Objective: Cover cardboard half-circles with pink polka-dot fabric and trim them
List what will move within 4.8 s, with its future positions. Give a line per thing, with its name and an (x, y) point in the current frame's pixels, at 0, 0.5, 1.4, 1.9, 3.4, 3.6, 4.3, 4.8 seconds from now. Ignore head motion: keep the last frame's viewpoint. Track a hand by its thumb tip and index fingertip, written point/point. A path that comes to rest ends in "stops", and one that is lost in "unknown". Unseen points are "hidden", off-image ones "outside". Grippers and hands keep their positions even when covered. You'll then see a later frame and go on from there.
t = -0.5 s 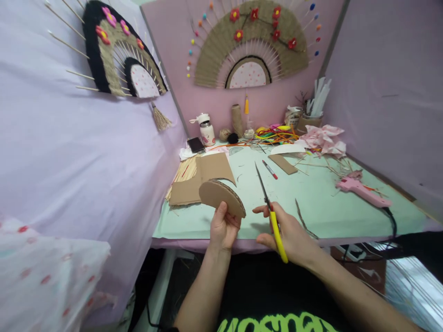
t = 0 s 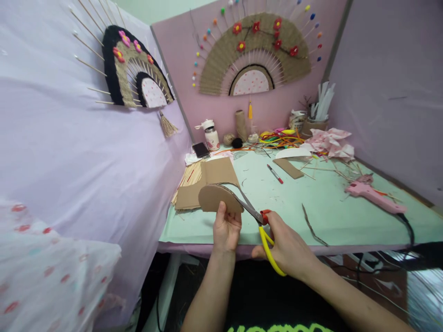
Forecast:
brown cardboard half-circles: (220, 198) (242, 208) (257, 215) (257, 215) (374, 255) (293, 202) (262, 171) (258, 173)
red and yellow scissors: (262, 224) (298, 207) (303, 206) (300, 205) (390, 177) (319, 186) (302, 163) (302, 163)
left hand: (223, 200)/(222, 196) (256, 214)/(251, 206) (247, 206)/(247, 202) (246, 206)/(246, 202) (348, 264)/(353, 254) (284, 207)/(279, 201) (258, 170)/(255, 169) (247, 170)/(244, 170)
right hand: (253, 245)/(262, 226) (268, 212)/(284, 211) (273, 211)/(289, 213) (272, 211)/(286, 212) (339, 186)/(356, 189) (320, 194)/(328, 195) (276, 171)/(276, 153) (262, 185)/(256, 163)

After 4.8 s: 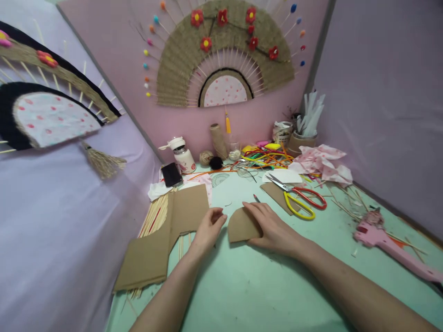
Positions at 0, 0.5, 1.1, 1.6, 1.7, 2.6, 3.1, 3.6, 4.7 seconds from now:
brown cardboard half-circles: (244, 225) (245, 228) (248, 223) (253, 225) (253, 225) (253, 225) (253, 225) (253, 225) (250, 228)
red pen: (257, 199) (257, 199) (257, 199) (272, 202) (274, 200) (261, 205) (295, 194) (281, 201) (272, 217)
clear plastic protractor: (219, 179) (219, 179) (219, 179) (219, 179) (219, 179) (220, 184) (256, 218) (254, 225) (251, 230)
left hand: (230, 215)/(226, 211) (246, 240)/(233, 212) (244, 247)/(237, 213) (246, 248)/(237, 213) (244, 244)/(233, 208) (225, 182)/(223, 173) (253, 214)/(256, 206) (256, 233)/(256, 211) (252, 245)/(238, 206)
right hand: (252, 237)/(240, 203) (252, 245)/(241, 208) (259, 233)/(250, 200) (270, 203)/(263, 196) (271, 198)/(265, 194) (268, 202)/(260, 195) (280, 188)/(276, 189) (265, 210)/(265, 210) (260, 240)/(257, 227)

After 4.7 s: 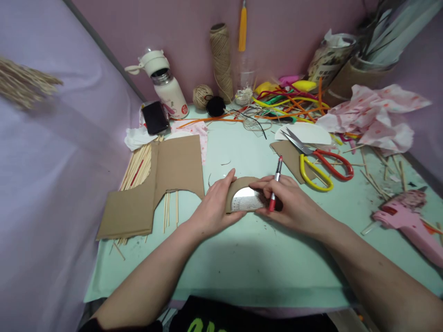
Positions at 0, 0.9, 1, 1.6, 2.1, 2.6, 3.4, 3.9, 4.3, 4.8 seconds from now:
red pen: (276, 184) (322, 163) (313, 168) (297, 177) (289, 183) (285, 183) (314, 176) (332, 176) (333, 178) (308, 182)
clear plastic protractor: (247, 198) (257, 201) stops
left hand: (245, 212)/(236, 169) (241, 207)/(247, 194) (235, 204)/(241, 188) (234, 208)/(240, 190) (241, 212)/(257, 200) (241, 210)/(255, 200) (241, 209)/(255, 201) (241, 208)/(252, 201) stops
right hand: (257, 209)/(255, 196) (289, 176)/(309, 180) (288, 183)/(308, 186) (279, 199)/(292, 197) (272, 203)/(273, 199) (273, 204)/(272, 202) (282, 192)/(282, 190) (332, 166)/(305, 162) (298, 175)/(299, 179) (286, 177)/(277, 174)

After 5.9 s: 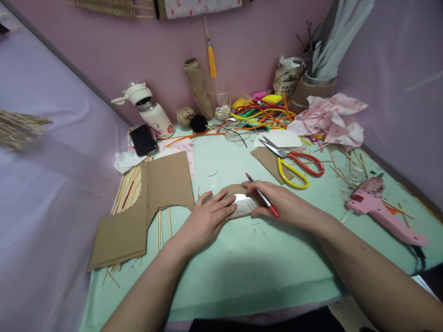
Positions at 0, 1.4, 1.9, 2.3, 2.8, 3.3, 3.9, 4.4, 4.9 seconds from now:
clear plastic protractor: (241, 205) (236, 194) stops
left hand: (228, 216)/(239, 208) (226, 205)/(234, 196) stops
right hand: (253, 211)/(246, 195) (251, 208)/(245, 195) (250, 198)/(243, 189) (250, 199)/(244, 190) (249, 199)/(244, 191) (253, 200)/(251, 193) stops

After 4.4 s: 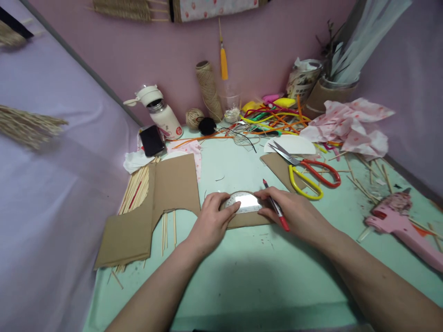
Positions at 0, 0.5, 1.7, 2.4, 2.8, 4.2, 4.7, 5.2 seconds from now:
red pen: (276, 205) (276, 205) (270, 209) (272, 216) (272, 217) (277, 212) (279, 211) (285, 208)
clear plastic protractor: (244, 203) (244, 203) (244, 202) (245, 211) (246, 214) (248, 216) (248, 219) (250, 220)
left hand: (233, 212)/(242, 203) (234, 212)/(242, 204) (243, 229)/(243, 203) (245, 229)/(244, 214) (246, 229)/(245, 217) (241, 224)/(249, 222) stops
right hand: (262, 208)/(258, 200) (262, 209)/(261, 202) (258, 222)/(251, 202) (260, 221)/(256, 212) (263, 220)/(257, 215) (274, 215)/(260, 213) (272, 221)/(264, 214) (274, 219)/(269, 212)

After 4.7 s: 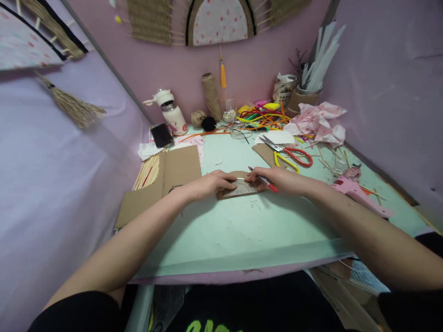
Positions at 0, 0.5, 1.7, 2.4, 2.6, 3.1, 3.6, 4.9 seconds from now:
left hand: (235, 187)/(241, 187) (235, 187)/(240, 189) (230, 191)/(238, 191) stops

